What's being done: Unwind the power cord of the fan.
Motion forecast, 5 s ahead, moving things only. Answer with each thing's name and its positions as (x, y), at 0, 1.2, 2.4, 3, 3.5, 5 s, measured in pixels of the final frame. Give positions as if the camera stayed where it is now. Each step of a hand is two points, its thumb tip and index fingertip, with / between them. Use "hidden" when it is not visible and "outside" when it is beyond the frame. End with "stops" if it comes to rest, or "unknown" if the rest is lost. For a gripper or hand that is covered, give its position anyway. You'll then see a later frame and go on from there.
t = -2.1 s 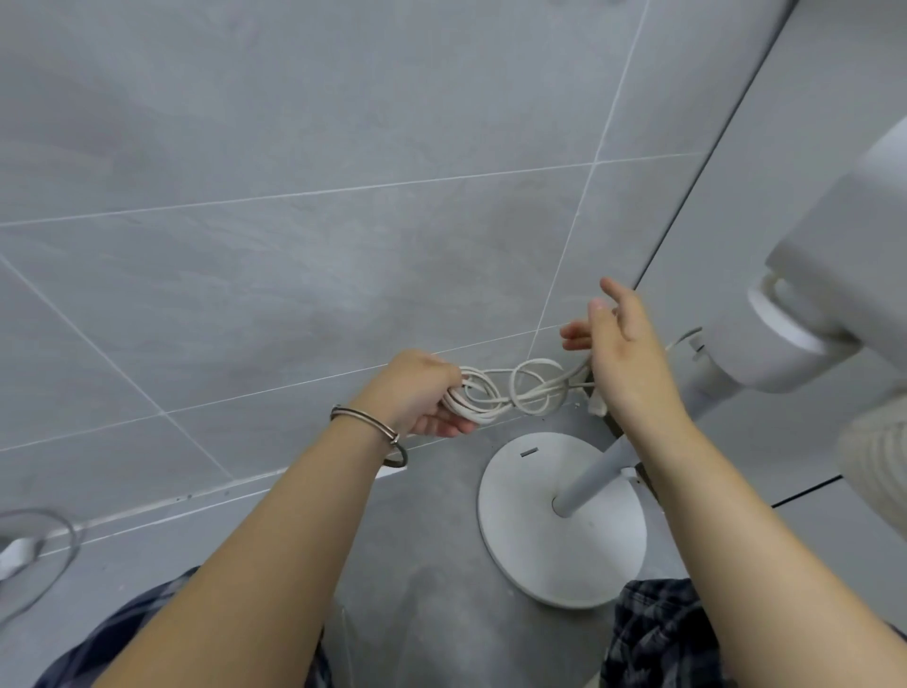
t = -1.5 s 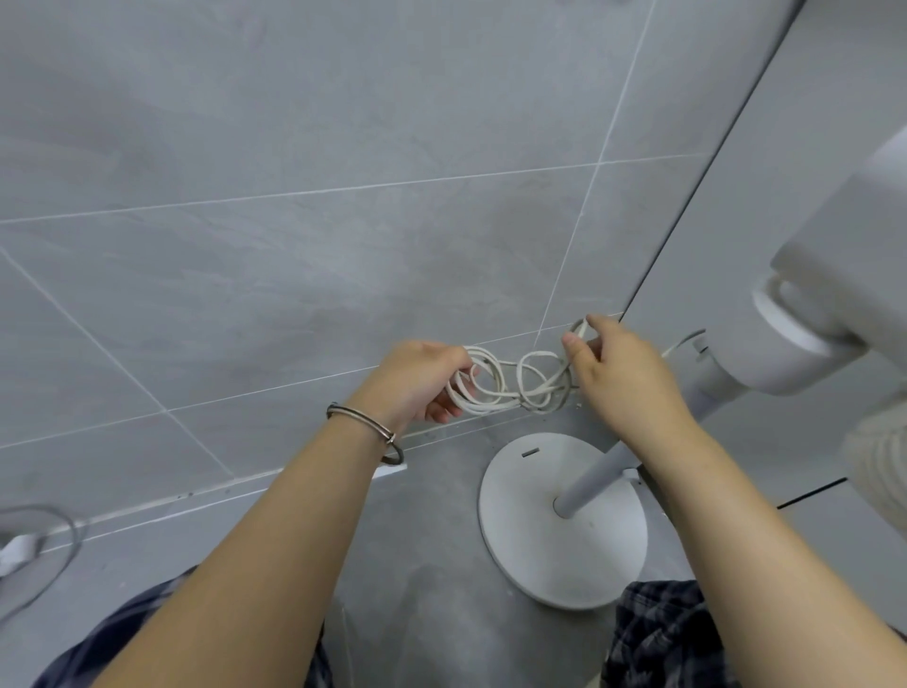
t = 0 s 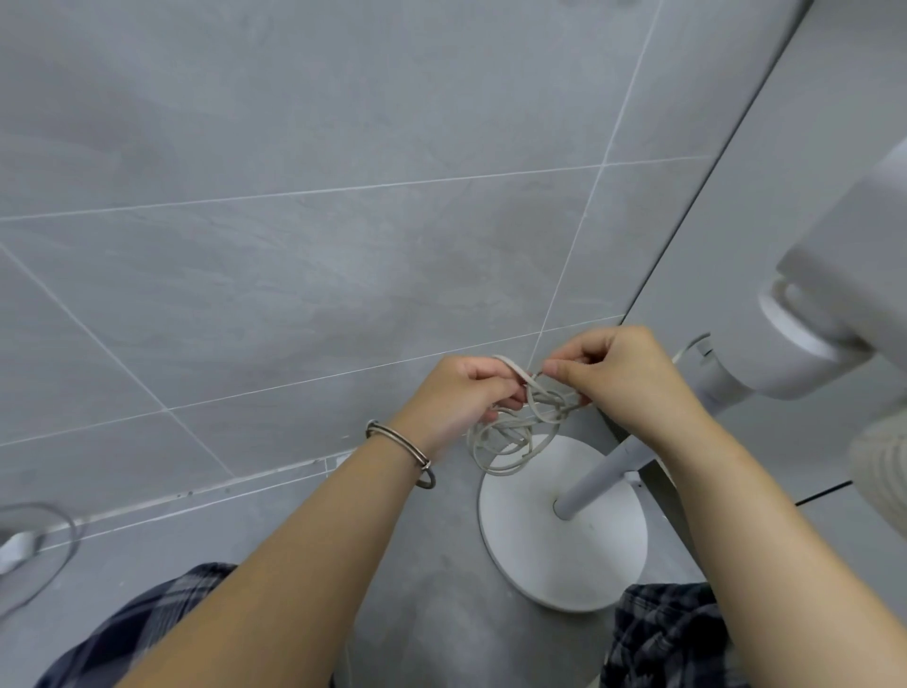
white fan power cord: (519, 414) (512, 398) (495, 380) (522, 353) (517, 365) (531, 447)
left hand: (516, 384)/(534, 386) (513, 369)/(524, 369) (482, 334)/(494, 350) (461, 311)/(473, 288) (463, 339)/(475, 354) (549, 442)/(507, 441)
right hand: (543, 361)/(541, 370) (528, 385)/(530, 392) (531, 374)/(516, 375) (626, 336)/(603, 328) (657, 329)/(636, 293) (596, 322)/(583, 307)

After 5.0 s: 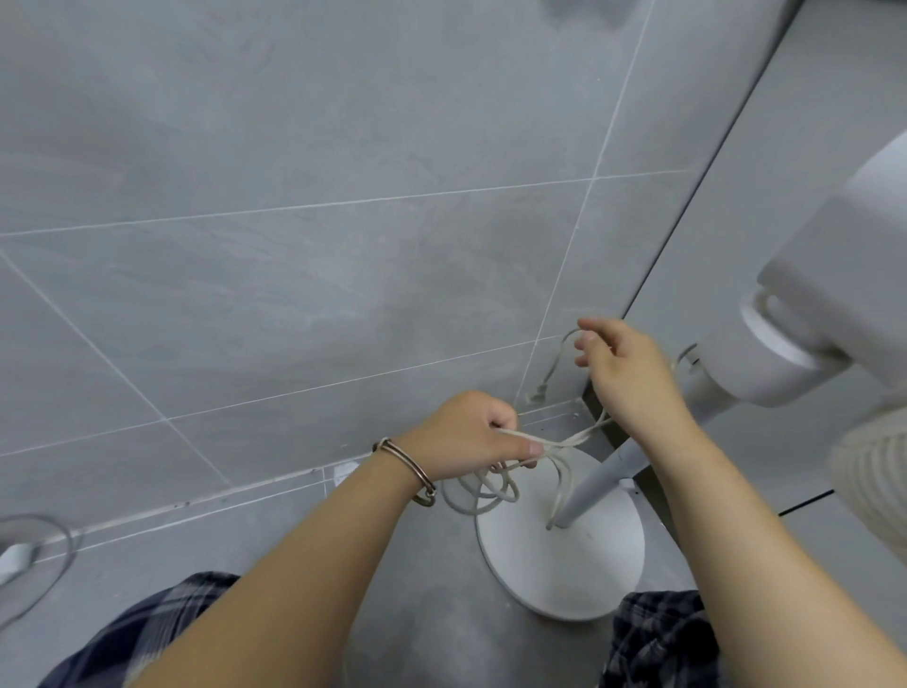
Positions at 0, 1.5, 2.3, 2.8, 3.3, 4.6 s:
white fan power cord: (524, 454) (509, 436) (553, 419) (538, 419) (484, 392) (519, 357)
left hand: (541, 449)/(500, 448) (483, 361)/(499, 362) (482, 357)/(502, 373) (451, 331)/(471, 343) (414, 368)/(433, 356) (522, 368)/(525, 391)
right hand: (587, 332)/(574, 317) (537, 375)/(535, 405) (595, 374)/(571, 357) (587, 435)/(564, 408) (534, 391)/(539, 405) (566, 317)/(546, 361)

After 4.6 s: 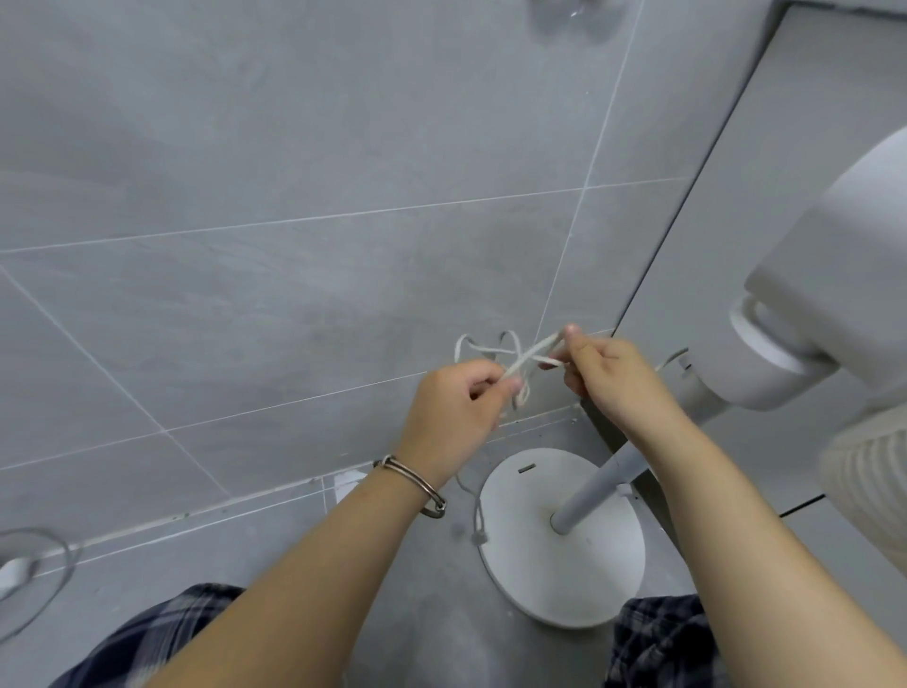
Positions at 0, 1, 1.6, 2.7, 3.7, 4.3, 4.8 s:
white fan power cord: (513, 365) (536, 335) (513, 381) (496, 401) (520, 381) (495, 391) (501, 424)
left hand: (517, 375)/(519, 399) (480, 440)/(517, 457) (446, 356)/(459, 387) (474, 351)/(487, 355) (499, 430)/(507, 447) (443, 334)/(454, 344) (456, 400)/(493, 404)
right hand: (559, 325)/(540, 368) (599, 316)/(580, 323) (555, 350)/(546, 370) (523, 376)/(521, 389) (584, 324)/(564, 324) (595, 397)/(544, 405) (571, 353)/(547, 366)

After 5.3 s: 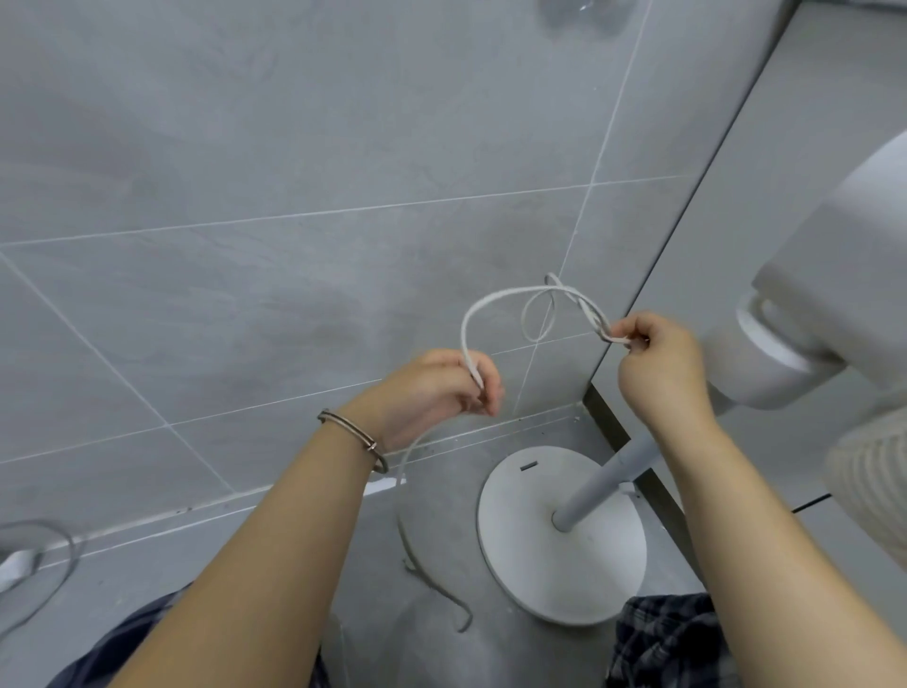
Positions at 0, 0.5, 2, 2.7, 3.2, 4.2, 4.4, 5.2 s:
white fan power cord: (489, 301) (516, 393) (500, 384) (501, 373) (517, 400) (502, 338) (509, 333) (493, 431)
left hand: (481, 395)/(496, 400) (503, 361)/(499, 375) (500, 374)/(519, 382) (460, 320)/(470, 353) (496, 412)/(506, 436) (479, 330)/(478, 367) (471, 326)/(476, 366) (452, 439)/(448, 461)
right hand: (646, 358)/(605, 334) (610, 367)/(567, 364) (527, 388)/(509, 380) (579, 441)/(544, 480) (574, 336)/(552, 351) (549, 386)/(538, 409) (553, 379)/(555, 360) (610, 324)/(594, 340)

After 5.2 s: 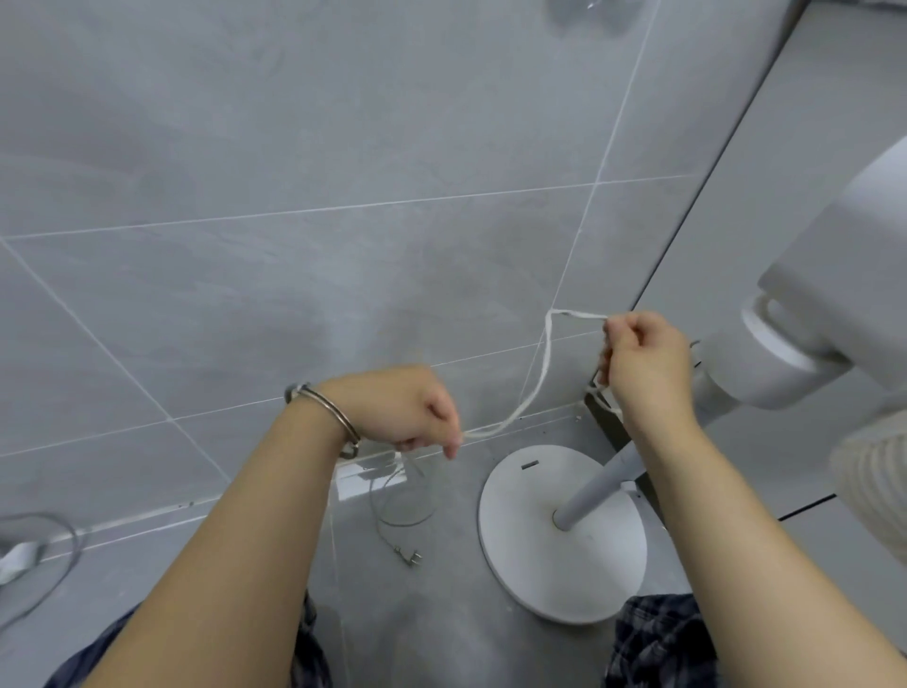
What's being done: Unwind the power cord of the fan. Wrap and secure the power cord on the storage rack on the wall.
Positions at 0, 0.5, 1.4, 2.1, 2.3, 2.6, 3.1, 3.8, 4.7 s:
white fan power cord: (496, 428) (467, 376) (479, 371) (512, 183) (526, 104) outside outside outside outside
left hand: (456, 436)/(451, 457) (329, 351)/(333, 349) (439, 360)/(441, 367) (471, 185)/(480, 214) (476, 115)/(483, 123) (542, 4)/(539, 19) outside outside outside/(540, 12)
right hand: (614, 323)/(598, 339) (594, 357)/(579, 355) (547, 389)/(527, 401) (562, 190)/(550, 192) (581, 125)/(580, 134) (658, 25)/(666, 45) outside outside outside

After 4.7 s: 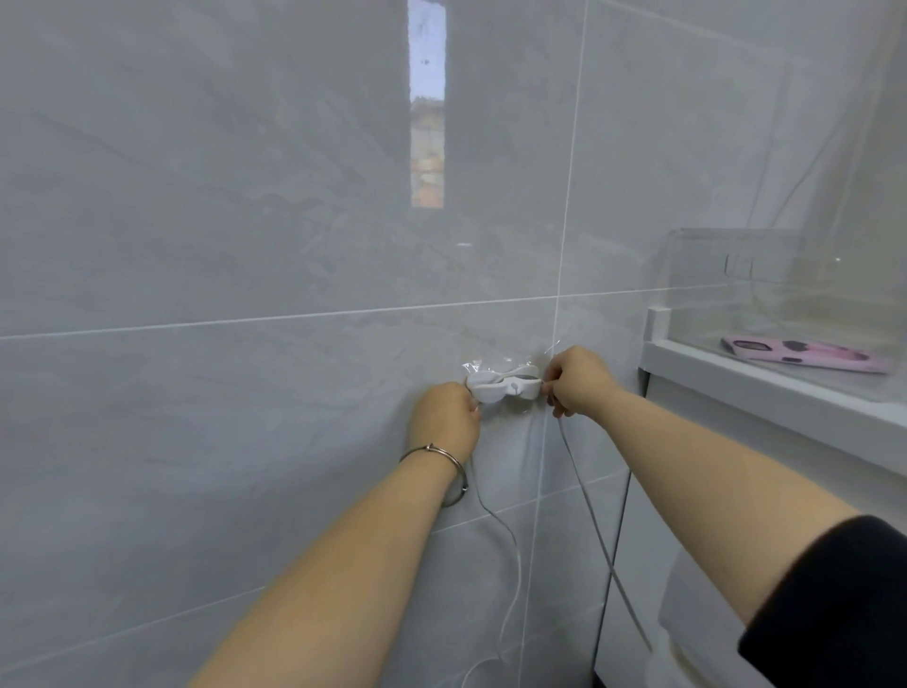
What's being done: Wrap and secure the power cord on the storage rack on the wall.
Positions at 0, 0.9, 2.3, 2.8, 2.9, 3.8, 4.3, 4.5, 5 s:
white fan power cord: (499, 377) (527, 432) (552, 446) (529, 458) (519, 455) (485, 373) (488, 446) (489, 456) (525, 481)
left hand: (471, 407)/(466, 416) (507, 418)/(515, 419) (556, 436)/(568, 416) (478, 374)/(492, 391) (459, 370)/(471, 383) (432, 500)/(444, 514) (465, 414)/(475, 390) (455, 405)/(460, 418) (459, 462)/(460, 471)
right hand: (550, 386)/(550, 395) (565, 433)/(550, 435) (562, 328)/(553, 337) (545, 434)/(518, 421) (534, 470)/(506, 462) (522, 355)/(544, 348) (502, 388)/(512, 411) (490, 407)/(500, 428) (486, 441)/(495, 462)

